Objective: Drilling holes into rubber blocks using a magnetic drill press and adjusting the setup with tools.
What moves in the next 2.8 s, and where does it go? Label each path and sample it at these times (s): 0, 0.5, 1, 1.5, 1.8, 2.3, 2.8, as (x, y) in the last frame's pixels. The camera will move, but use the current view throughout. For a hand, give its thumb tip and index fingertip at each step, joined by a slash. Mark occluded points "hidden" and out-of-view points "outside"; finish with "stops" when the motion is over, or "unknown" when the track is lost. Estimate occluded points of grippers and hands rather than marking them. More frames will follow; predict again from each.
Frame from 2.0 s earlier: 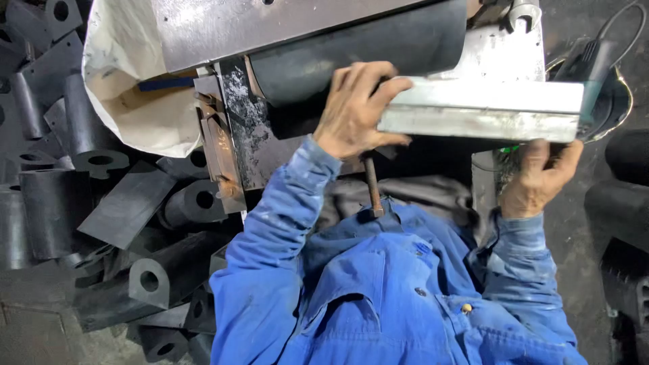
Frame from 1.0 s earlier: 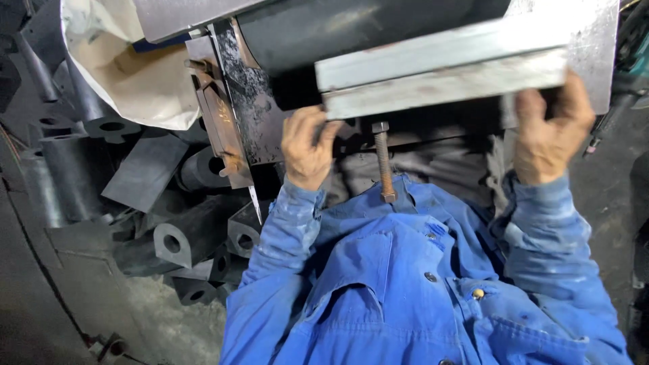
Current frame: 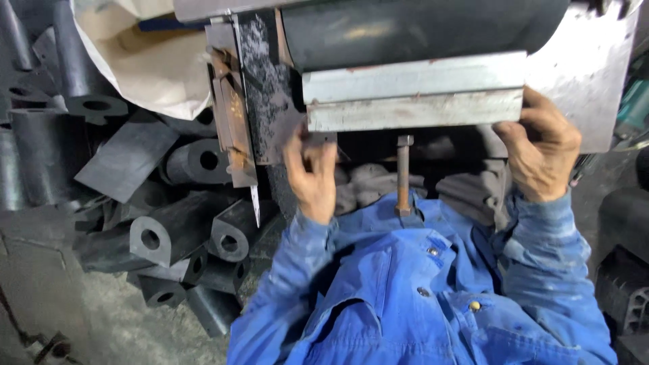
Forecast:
galvanized steel spacer bar: (414, 92) (396, 93) stops
long rusty clamping bolt: (404, 175) (397, 183) (397, 179) (387, 170) (388, 168) (384, 175) (397, 170)
left hand: (331, 147)/(310, 131) (397, 209)/(415, 202) (414, 214)/(408, 207) (406, 206)/(411, 202) (399, 197)/(407, 195) stops
right hand: (500, 119)/(507, 113) (530, 34)/(529, 1) (540, 28)/(559, 3) outside outside outside (632, 200)/(619, 142)

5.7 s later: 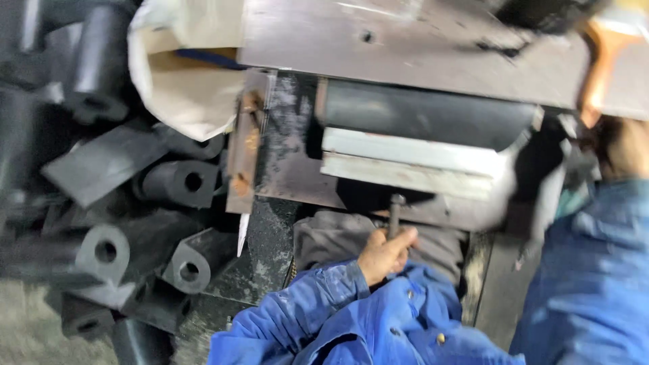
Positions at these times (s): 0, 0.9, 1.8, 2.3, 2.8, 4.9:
double open-end wrench: hidden (589, 140) outside outside hidden hidden
dark hex-head clamping bolt: (600, 102) (600, 102) (648, 105) outside hidden (596, 117)
left hand: (415, 239)/(417, 253) (419, 226)/(429, 242) (421, 226)/(429, 240) (423, 229)/(431, 243) (409, 230)/(418, 240) (403, 231)/(412, 238)
right hand: (626, 105)/(617, 102) (581, 152)/(590, 151) outside outside (633, 11)/(641, 15) unknown

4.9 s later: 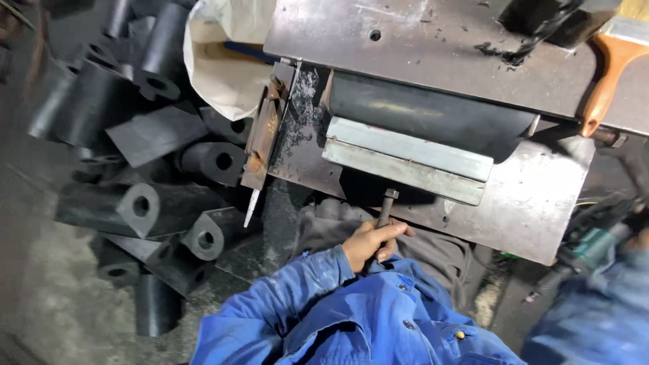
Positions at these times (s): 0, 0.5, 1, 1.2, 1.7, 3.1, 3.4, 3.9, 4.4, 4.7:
double open-end wrench: hidden hidden (414, 254) (352, 248) (311, 219) (389, 298) (428, 284) (458, 273) (425, 305) (425, 315)
long rusty clamping bolt: (385, 213) (398, 220) (413, 226) (419, 223) (434, 214) (417, 219) (424, 211) (437, 208) (425, 221) (416, 214)
left hand: (400, 227)/(409, 236) (414, 243)/(422, 256) (373, 213)/(409, 236) (369, 214)/(411, 236) (391, 223)/(414, 234) (378, 216)/(422, 243) (376, 212)/(419, 236) (374, 214)/(419, 241) (380, 222)/(424, 251) (373, 219)/(407, 257)

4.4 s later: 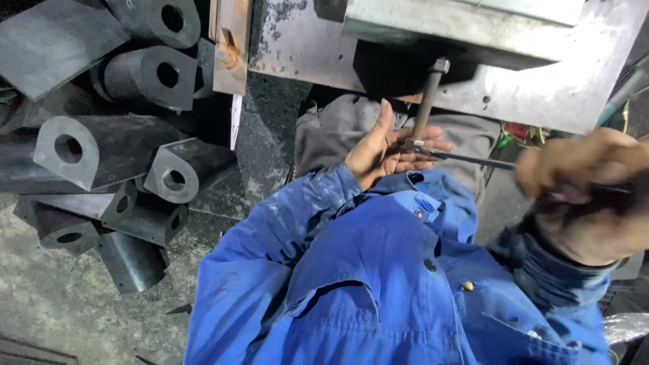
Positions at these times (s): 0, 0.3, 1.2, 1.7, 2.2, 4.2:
double open-end wrench: (507, 165) (531, 170) outside (412, 111) outside outside
long rusty clamping bolt: (427, 105) (429, 85) (401, 128) stops
left hand: (382, 106)/(437, 135) (372, 105)/(430, 137) (365, 121)/(407, 136) (370, 149)/(369, 151) outside (539, 169)/(592, 60)
right hand: outside/(635, 187) (379, 152)/(382, 147) outside/(648, 300) outside outside outside

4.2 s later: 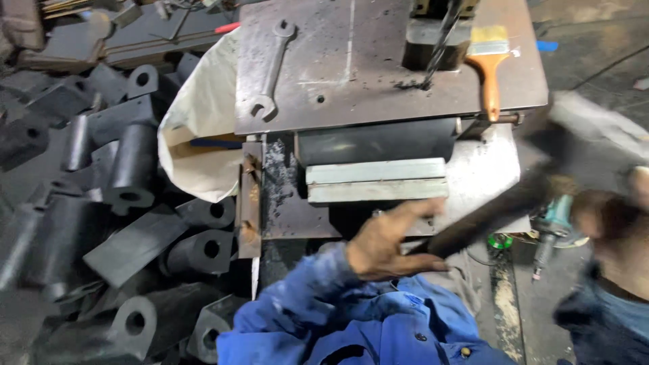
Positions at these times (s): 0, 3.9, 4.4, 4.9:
wooden-handled hammer: (502, 208) (281, 61) stops
magnetic drill head with bit: (446, 30) hidden (478, 15) (462, 15)
left hand: (438, 268)/(440, 202) (335, 86)/(321, 65) (334, 88)/(319, 69) (331, 89)/(318, 71)

